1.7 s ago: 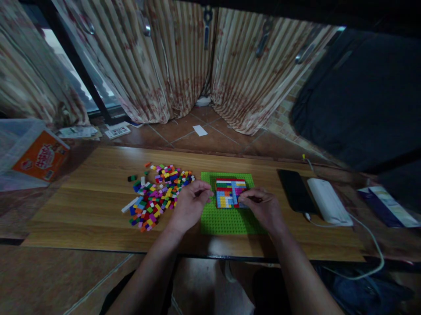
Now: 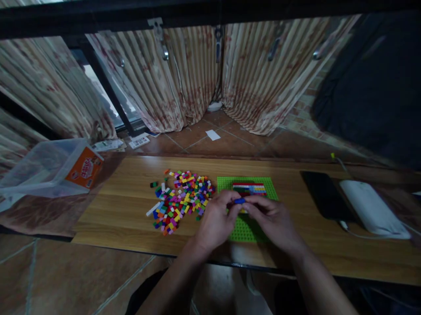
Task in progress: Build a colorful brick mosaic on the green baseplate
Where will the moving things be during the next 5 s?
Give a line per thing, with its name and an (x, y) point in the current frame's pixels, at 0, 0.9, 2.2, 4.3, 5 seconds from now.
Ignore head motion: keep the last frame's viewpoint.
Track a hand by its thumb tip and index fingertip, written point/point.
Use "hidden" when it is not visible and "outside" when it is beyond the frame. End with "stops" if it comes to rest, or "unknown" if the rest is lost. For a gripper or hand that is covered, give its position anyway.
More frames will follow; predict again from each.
blue brick: (239, 201) (271, 199) (260, 205) hidden (258, 202)
dark green brick: (154, 185) (154, 185) (154, 185) (154, 188) (179, 177)
left hand: (239, 206)/(243, 204) (243, 201)/(246, 201) (243, 203)/(247, 204) (148, 190)/(152, 177) (184, 183)/(183, 177)
right hand: (244, 205)/(239, 202) (275, 202)/(273, 201) (263, 205)/(262, 205) unknown

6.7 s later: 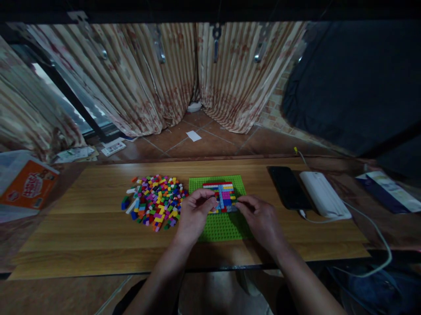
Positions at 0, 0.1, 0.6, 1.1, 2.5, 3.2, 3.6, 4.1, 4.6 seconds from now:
left hand: (218, 199)/(216, 197) (218, 199)/(216, 197) (218, 200)/(216, 197) (217, 201)/(216, 198) (222, 210)/(224, 201) (220, 210)/(224, 205) stops

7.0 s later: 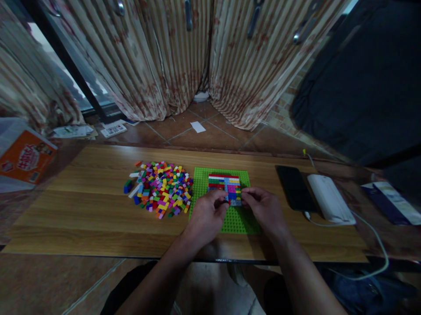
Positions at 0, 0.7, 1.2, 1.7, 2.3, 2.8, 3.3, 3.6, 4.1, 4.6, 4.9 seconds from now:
dark green brick: (239, 192) (239, 193) (232, 198) (240, 194) stops
blue brick: hidden hidden hidden hidden hidden hidden hidden hidden (193, 185) (229, 203) (231, 201)
left hand: (226, 205)/(231, 198) (226, 203)/(231, 197) (232, 200)/(232, 198) (222, 196)/(226, 196) (223, 197)/(227, 199) (209, 190)/(212, 190) (169, 189)/(174, 183) (174, 197)/(184, 190) (193, 190)/(197, 188) (225, 207)/(231, 198) (225, 208)/(231, 196)
right hand: (240, 192)/(240, 194) (242, 190)/(242, 192) (234, 203)/(233, 200) (246, 199)/(240, 198) (241, 196)/(241, 194) (238, 192)/(239, 195) (237, 194)/(238, 196) (238, 193)/(239, 196) (255, 185)/(251, 189) (230, 209)/(227, 205) (235, 208)/(232, 205)

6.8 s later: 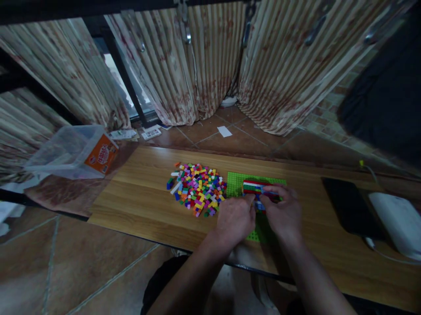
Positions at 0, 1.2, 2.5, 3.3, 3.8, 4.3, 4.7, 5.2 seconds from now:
left hand: (253, 207)/(255, 204) (215, 181)/(212, 181) (207, 183)/(212, 180) (212, 181)/(213, 181) (254, 199)/(259, 199) (253, 198)/(258, 199) (253, 197)/(255, 203) (254, 201)/(255, 206)
right hand: (263, 193)/(263, 190) (279, 192)/(276, 189) (287, 192)/(282, 192) (288, 193)/(282, 192) (290, 193)/(284, 193) (271, 195)/(274, 188) (261, 193)/(271, 185) (260, 193)/(272, 185)

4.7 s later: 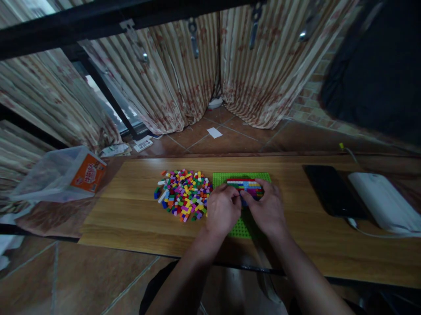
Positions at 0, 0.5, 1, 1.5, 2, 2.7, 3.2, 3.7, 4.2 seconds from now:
small orange brick: hidden hidden hidden hidden hidden hidden hidden (190, 177) (236, 200)
left hand: (236, 196)/(240, 201) (237, 199)/(240, 203) (193, 183)/(197, 178) (200, 175)/(200, 169) (195, 179)/(198, 179) (187, 178)/(192, 175) (194, 185)/(199, 182) (195, 179)/(197, 178) (244, 199)/(244, 200)
right hand: (244, 190)/(254, 180) (244, 190)/(256, 180) (246, 190)/(256, 182) (249, 190)/(256, 183) (251, 190)/(256, 183) (260, 186)/(264, 182) (259, 187)/(262, 184) (264, 186)/(266, 183) (264, 184)/(265, 182)

